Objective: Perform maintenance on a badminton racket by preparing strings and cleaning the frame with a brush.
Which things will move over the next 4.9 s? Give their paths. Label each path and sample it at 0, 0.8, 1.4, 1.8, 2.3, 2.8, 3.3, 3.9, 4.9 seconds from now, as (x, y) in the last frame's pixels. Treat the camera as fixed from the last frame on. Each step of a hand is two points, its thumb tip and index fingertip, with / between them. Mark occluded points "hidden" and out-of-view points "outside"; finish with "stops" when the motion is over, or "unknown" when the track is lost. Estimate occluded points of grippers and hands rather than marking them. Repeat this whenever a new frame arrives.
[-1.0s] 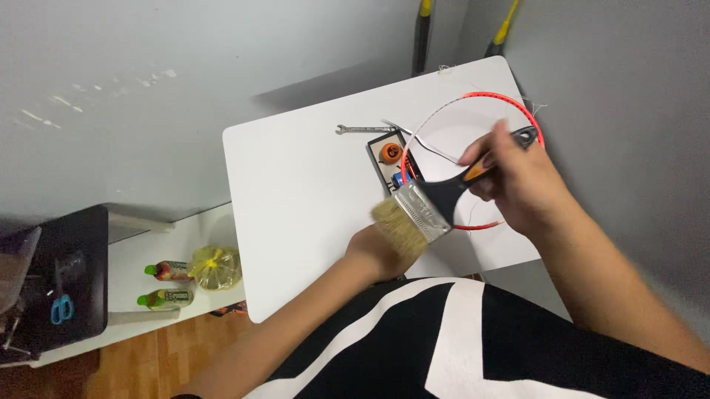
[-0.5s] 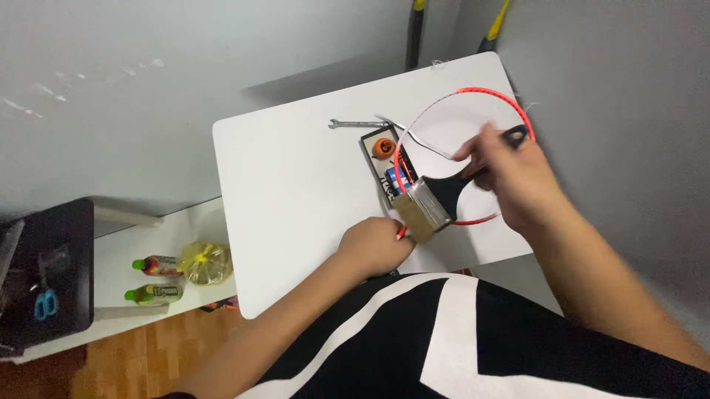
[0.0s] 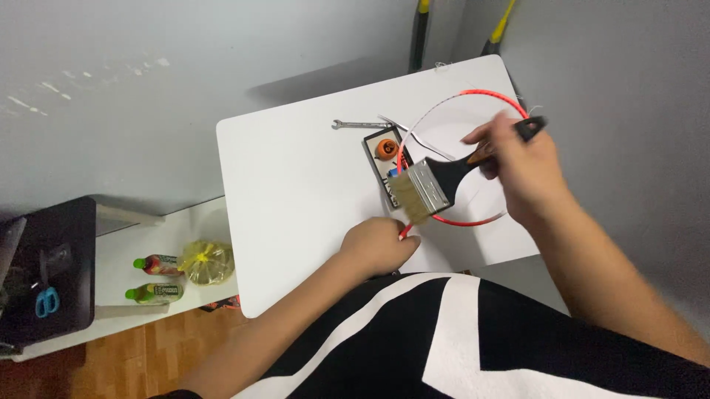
black-handled paintbrush: (451, 175) (452, 147) (448, 155) (456, 130) (455, 131) (483, 103) (415, 156) (432, 184) (459, 82)
right hand: (499, 114)/(474, 144) (501, 104)/(477, 132) (492, 107)/(473, 133) (509, 97)/(485, 119) (496, 90)/(476, 112) (517, 74)/(504, 93) (419, 134)/(425, 136) (400, 196)/(422, 196) (435, 74)/(453, 85)

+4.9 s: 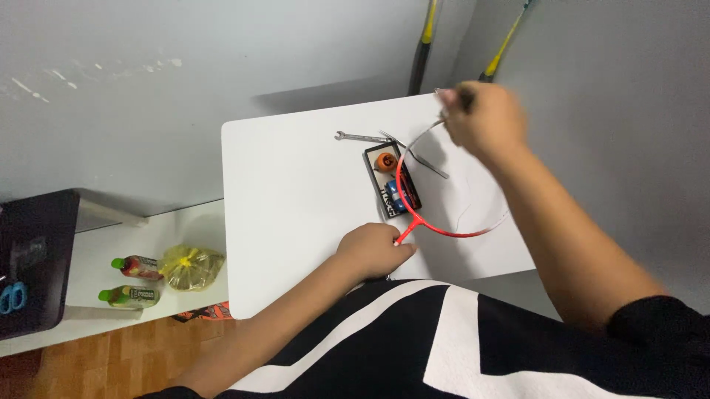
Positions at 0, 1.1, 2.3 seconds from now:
black-handled paintbrush: (461, 103) (556, 165) (500, 188)
right hand: (441, 94)/(455, 106) (595, 125)/(576, 150) (531, 145)/(517, 169)

